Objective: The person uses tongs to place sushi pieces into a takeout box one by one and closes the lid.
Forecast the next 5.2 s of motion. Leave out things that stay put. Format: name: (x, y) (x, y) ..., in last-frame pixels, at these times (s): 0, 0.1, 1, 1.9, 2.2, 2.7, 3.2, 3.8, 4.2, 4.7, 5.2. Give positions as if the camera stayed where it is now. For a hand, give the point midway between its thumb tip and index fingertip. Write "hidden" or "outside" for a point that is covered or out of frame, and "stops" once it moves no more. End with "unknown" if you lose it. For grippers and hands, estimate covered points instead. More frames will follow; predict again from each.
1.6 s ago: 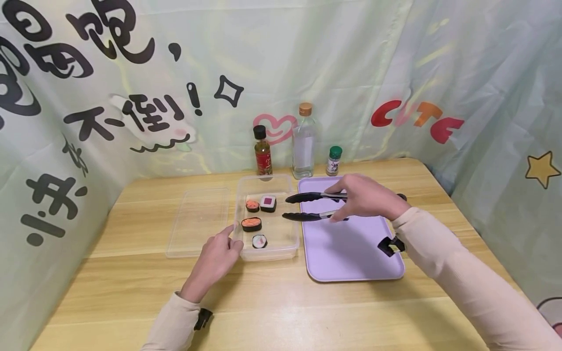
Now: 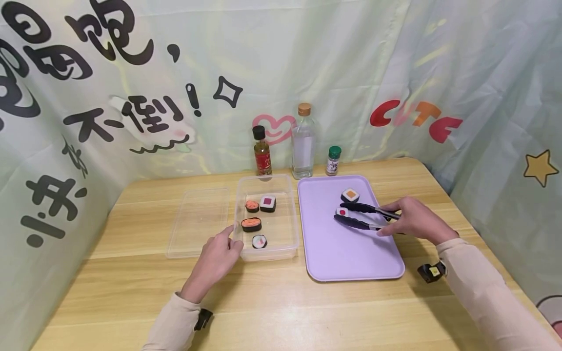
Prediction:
black and steel tongs: (386, 220) (386, 221) (376, 207) (337, 196) (323, 198) (310, 203) (304, 205) (313, 200) (342, 194) (374, 196) (385, 199)
small square sushi roll with red center: (342, 214) (343, 214) (331, 200) (291, 196) (280, 201) (271, 209) (269, 213) (271, 219) stops
right hand: (384, 223) (384, 224) (375, 209) (334, 199) (321, 202) (309, 207) (304, 211) (312, 204) (339, 197) (370, 198) (383, 202)

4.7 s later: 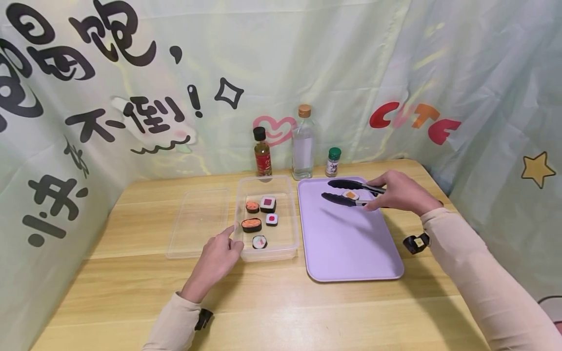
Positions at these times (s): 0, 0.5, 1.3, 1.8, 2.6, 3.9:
black and steel tongs: (373, 197) (385, 200) (386, 205) (387, 203) (379, 197) (338, 196)
square sushi roll with orange center: (351, 197) (351, 197) (350, 197) (351, 195) (341, 190) (295, 197)
right hand: (369, 199) (382, 203) (385, 207) (386, 205) (378, 199) (335, 199)

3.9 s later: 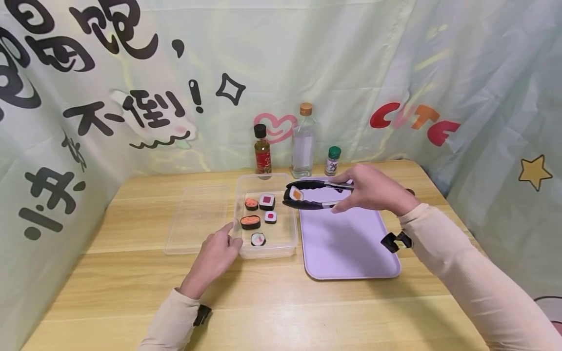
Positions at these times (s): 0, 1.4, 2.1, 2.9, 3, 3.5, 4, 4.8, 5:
black and steel tongs: (338, 195) (311, 212) (317, 205) (367, 186) (378, 186) (404, 197) (405, 209) stops
square sushi roll with orange center: (296, 195) (279, 223) (280, 228) stops
left hand: (240, 230) (241, 229) (241, 230) (241, 230) (241, 230) (241, 230) (241, 230) (240, 226) (227, 222)
right hand: (336, 198) (310, 218) (316, 211) (365, 188) (374, 185) (403, 194) (409, 202) (412, 204) (418, 202)

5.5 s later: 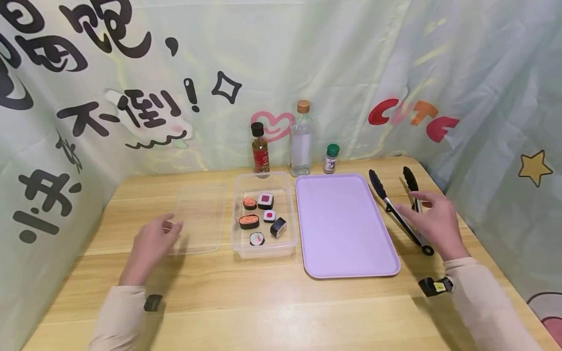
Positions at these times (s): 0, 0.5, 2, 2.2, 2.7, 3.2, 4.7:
clear plastic lid: (196, 218) (196, 218) (186, 206) (195, 200) (237, 190) (258, 170) (266, 182)
left hand: (182, 219) (171, 223) (158, 208) (164, 202) (208, 190) (225, 175) (229, 180)
right hand: (409, 200) (366, 215) (307, 226) (302, 219) (285, 195) (293, 174) (306, 171)

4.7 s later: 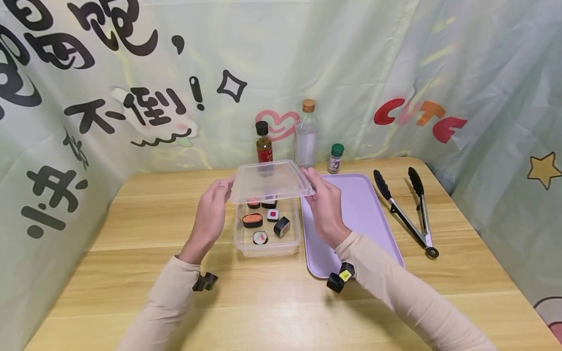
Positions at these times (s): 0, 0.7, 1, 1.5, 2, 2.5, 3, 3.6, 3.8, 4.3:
clear plastic lid: (270, 181) (268, 204) (269, 207) stops
left hand: (234, 179) (243, 200) (244, 204) (243, 207) (244, 209) (246, 196) (263, 183) stops
right hand: (311, 170) (300, 199) (299, 203) (298, 207) (298, 207) (299, 192) (281, 182) (281, 181) (281, 181) (283, 196)

